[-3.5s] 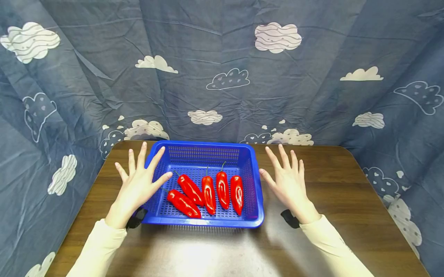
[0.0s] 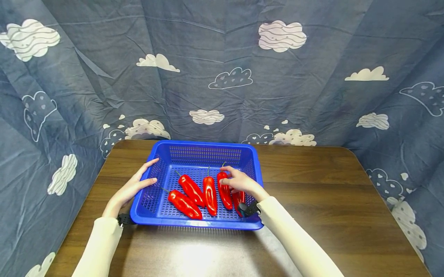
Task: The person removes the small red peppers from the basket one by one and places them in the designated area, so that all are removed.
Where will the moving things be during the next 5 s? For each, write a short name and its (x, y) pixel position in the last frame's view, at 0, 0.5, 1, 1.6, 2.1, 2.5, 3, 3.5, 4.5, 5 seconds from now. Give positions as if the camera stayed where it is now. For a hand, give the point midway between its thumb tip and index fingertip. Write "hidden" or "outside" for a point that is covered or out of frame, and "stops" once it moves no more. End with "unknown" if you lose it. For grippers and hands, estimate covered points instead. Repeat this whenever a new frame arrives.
red pepper: (224, 190) (221, 191) (219, 195) (218, 191) (215, 183) (218, 178) (229, 174) (243, 169) (273, 172) (273, 178)
right hand: (226, 175) (222, 179) (219, 186) (219, 183) (217, 175) (220, 169) (231, 165) (247, 159) (278, 161) (278, 167)

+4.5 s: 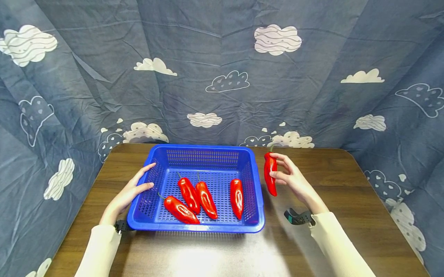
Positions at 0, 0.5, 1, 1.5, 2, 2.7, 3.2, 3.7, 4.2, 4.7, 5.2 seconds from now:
red pepper: (271, 174) (270, 179) (269, 185) (269, 188) (267, 192) (266, 190) (262, 186) stops
right hand: (276, 163) (275, 169) (274, 174) (273, 178) (270, 180) (272, 180) (277, 173) (274, 167) (265, 162) (248, 165) (235, 172)

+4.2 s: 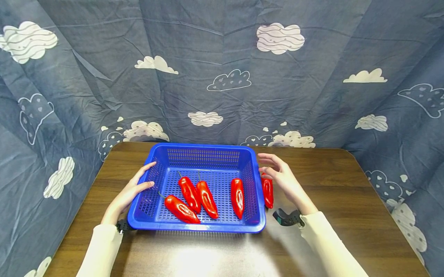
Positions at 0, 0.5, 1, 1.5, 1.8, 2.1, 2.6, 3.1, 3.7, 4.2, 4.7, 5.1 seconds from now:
red pepper: (237, 198) (237, 198) (237, 198) (234, 198) (228, 198) (228, 200) (228, 200) (227, 199) (225, 193) (225, 187) (230, 184) (234, 181)
right hand: (266, 162) (249, 165) (236, 171) (233, 177) (230, 180) (228, 184) (227, 190) (227, 193) (227, 186) (228, 179) (233, 174) (238, 172)

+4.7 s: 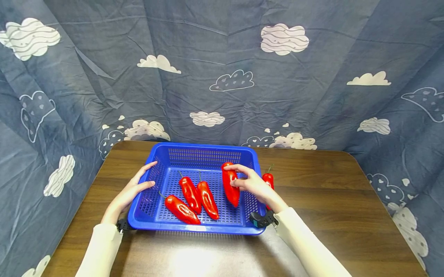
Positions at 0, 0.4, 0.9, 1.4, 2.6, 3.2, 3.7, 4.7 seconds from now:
red pepper: (231, 185) (236, 182) (245, 179) (256, 179) (276, 183) (284, 186) (288, 190) (283, 192)
right hand: (234, 175) (239, 173) (249, 170) (260, 168) (281, 173) (289, 176) (293, 179) (287, 182)

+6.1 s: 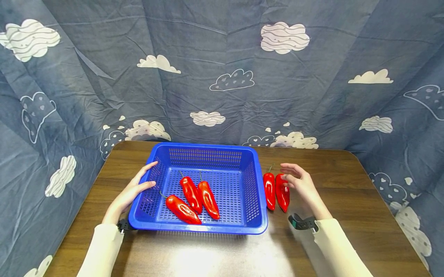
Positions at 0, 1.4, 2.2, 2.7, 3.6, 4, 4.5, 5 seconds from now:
right hand: (288, 170) (256, 165) (233, 170) (222, 174) (211, 184) (208, 190) (208, 194) (208, 194)

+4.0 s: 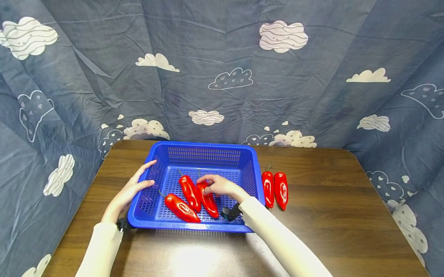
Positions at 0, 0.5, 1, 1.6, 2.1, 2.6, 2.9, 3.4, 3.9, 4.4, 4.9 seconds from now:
red pepper: (207, 199) (207, 203) (206, 204) (205, 193) (208, 188) (214, 185) (219, 183) (228, 181) (238, 181) (249, 178) (260, 178)
right hand: (207, 188) (207, 193) (207, 193) (207, 183) (210, 176) (216, 172) (221, 170) (230, 168) (240, 167) (251, 164) (262, 164)

